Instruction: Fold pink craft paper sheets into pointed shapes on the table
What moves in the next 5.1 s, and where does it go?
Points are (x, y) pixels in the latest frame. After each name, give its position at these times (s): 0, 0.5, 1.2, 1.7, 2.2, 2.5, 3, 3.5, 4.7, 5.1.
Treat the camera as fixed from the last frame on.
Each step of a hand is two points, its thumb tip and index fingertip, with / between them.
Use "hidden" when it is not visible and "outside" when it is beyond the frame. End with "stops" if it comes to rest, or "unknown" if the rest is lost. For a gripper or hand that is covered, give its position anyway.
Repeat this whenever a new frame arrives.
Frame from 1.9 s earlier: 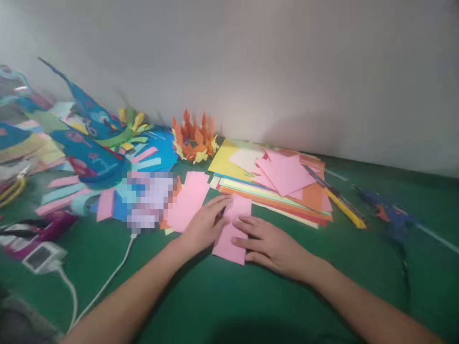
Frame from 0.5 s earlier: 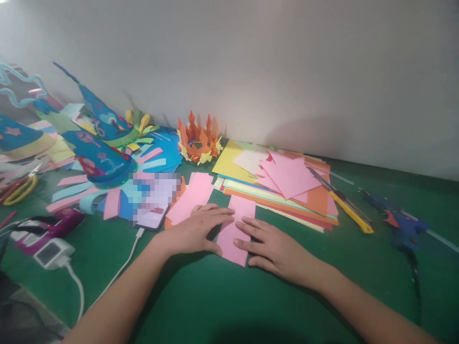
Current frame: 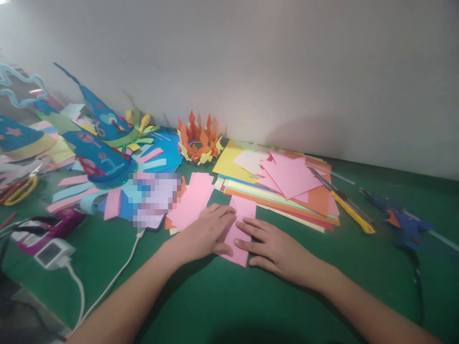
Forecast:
pink paper sheet: (237, 231) (239, 231) (238, 231) (238, 231) (237, 236) (236, 237) (233, 229) (240, 227) (251, 239) (254, 238)
left hand: (231, 253)/(241, 221) (231, 254)/(242, 223) (243, 264)/(243, 220) (248, 250)/(241, 229) (241, 229)/(244, 219) (239, 230)/(243, 222) (235, 223)/(237, 213) (237, 216)/(233, 202) (243, 217)/(246, 230) (251, 228)/(242, 214)
right hand: (249, 265)/(235, 246) (258, 261)/(244, 254) (263, 215)/(257, 208) (267, 215)/(258, 209) (271, 218)/(258, 224) (283, 223)/(273, 233) (280, 224)/(274, 234) (262, 229)/(248, 217) (262, 224)/(267, 232) (261, 223)/(262, 217)

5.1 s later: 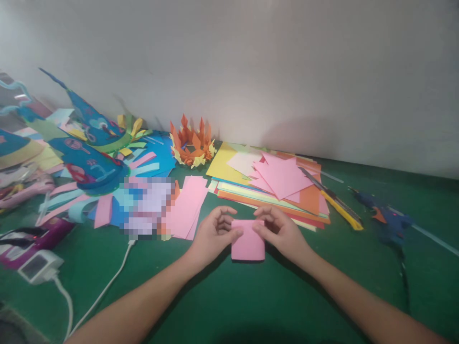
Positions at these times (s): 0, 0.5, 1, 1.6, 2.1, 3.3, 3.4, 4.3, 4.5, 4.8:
pink paper sheet: (247, 240) (246, 240) (244, 232) (243, 232) (244, 229) (242, 230) (242, 230) (233, 225) stops
left hand: (244, 230)/(236, 216) (244, 227)/(239, 226) (239, 221)/(235, 220) (239, 219)/(232, 219) (235, 219)/(231, 220) (252, 250)/(257, 250) (253, 251)/(257, 251) (241, 238)/(244, 241) stops
right hand: (255, 224)/(256, 219) (255, 226)/(252, 222) (256, 224)/(254, 225) (253, 226)/(260, 233) (263, 217)/(257, 218) (259, 220)/(259, 219) (258, 220)/(259, 221) (259, 228)/(240, 222) (259, 229)/(241, 223) (256, 229)/(237, 219)

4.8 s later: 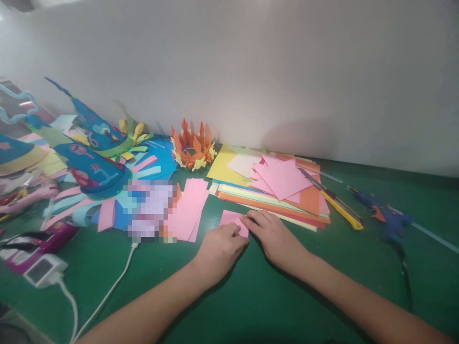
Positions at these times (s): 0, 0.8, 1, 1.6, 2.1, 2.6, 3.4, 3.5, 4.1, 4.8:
left hand: (242, 239)/(245, 243) (244, 243)/(243, 243) (235, 234)/(242, 237) (240, 238)/(240, 245) (238, 238)/(236, 248) (237, 240)/(235, 249) (243, 242)/(241, 244) (239, 233)/(239, 233) (229, 218)/(231, 210) (228, 211)/(225, 212)
right hand: (257, 230)/(239, 221) (239, 228)/(227, 213) (242, 222)/(229, 215) (245, 220)/(228, 212) (246, 220)/(228, 213) (246, 219)/(229, 214) (265, 214)/(259, 225) (252, 227)/(239, 220) (248, 230)/(239, 228) (252, 226)/(252, 213)

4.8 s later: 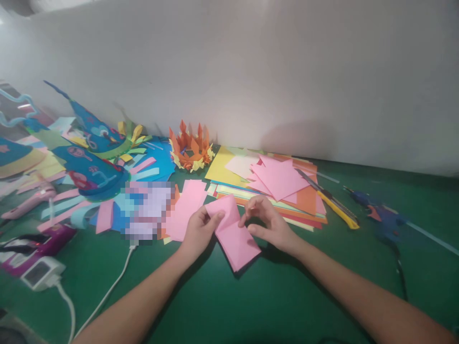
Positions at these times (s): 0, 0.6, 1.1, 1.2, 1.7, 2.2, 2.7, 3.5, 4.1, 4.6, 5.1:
pink paper sheet: (232, 233) (234, 238) (237, 239) (234, 233) (235, 237) (238, 241) (237, 241) (236, 244) stops
left hand: (226, 211)/(223, 213) (241, 242)/(231, 235) (238, 229)/(232, 229) (230, 219)/(228, 222) (217, 217)/(221, 209) (233, 239)/(236, 224) (230, 238)/(238, 230) (231, 240)/(233, 221) stops
right hand: (249, 226)/(249, 214) (234, 247)/(240, 229) (235, 235)/(238, 225) (244, 220)/(244, 212) (249, 214)/(242, 200) (248, 215)/(240, 205) (249, 210)/(242, 205) (242, 232)/(234, 232) (244, 235)/(232, 234) stops

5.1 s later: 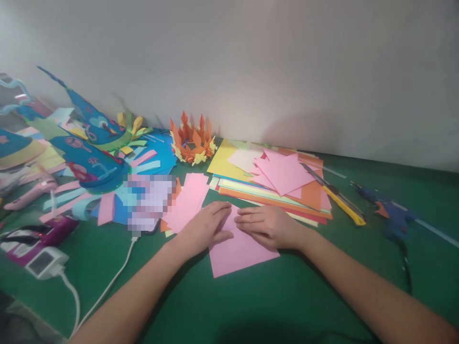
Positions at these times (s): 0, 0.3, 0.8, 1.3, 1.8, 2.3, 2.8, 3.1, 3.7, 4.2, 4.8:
left hand: (232, 235)/(234, 212) (233, 235)/(234, 213) (232, 234)/(233, 215) (231, 234)/(231, 223) (230, 233)/(231, 224) (230, 233)/(229, 225) (230, 231)/(230, 230) (230, 230)/(231, 230) (231, 227)/(231, 226) (227, 229)/(238, 231) (236, 233)/(235, 232)
right hand: (248, 231)/(235, 230) (247, 231)/(234, 230) (248, 232)/(235, 231) (247, 231)/(234, 229) (247, 232)/(234, 230) (246, 232)/(236, 232) (247, 225)/(240, 229) (240, 221)/(237, 226) (265, 224)/(269, 233) (242, 216)/(233, 217) (249, 216)/(243, 218)

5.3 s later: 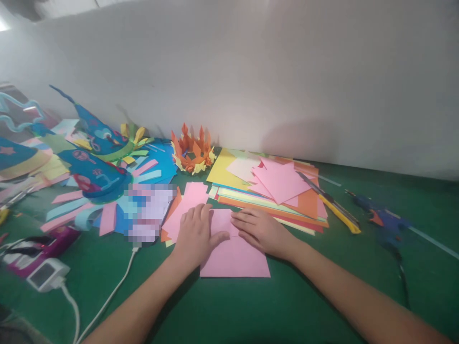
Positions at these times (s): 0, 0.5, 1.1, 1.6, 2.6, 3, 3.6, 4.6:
left hand: (229, 231)/(214, 209) (215, 219)/(201, 198) (216, 221)/(216, 221) (213, 223)/(216, 225) (231, 235)/(230, 236) (229, 236)/(232, 236) stops
right hand: (239, 232)/(230, 223) (239, 233)/(228, 230) (240, 235)/(229, 232) (241, 235)/(230, 232) (242, 237)/(231, 235) stops

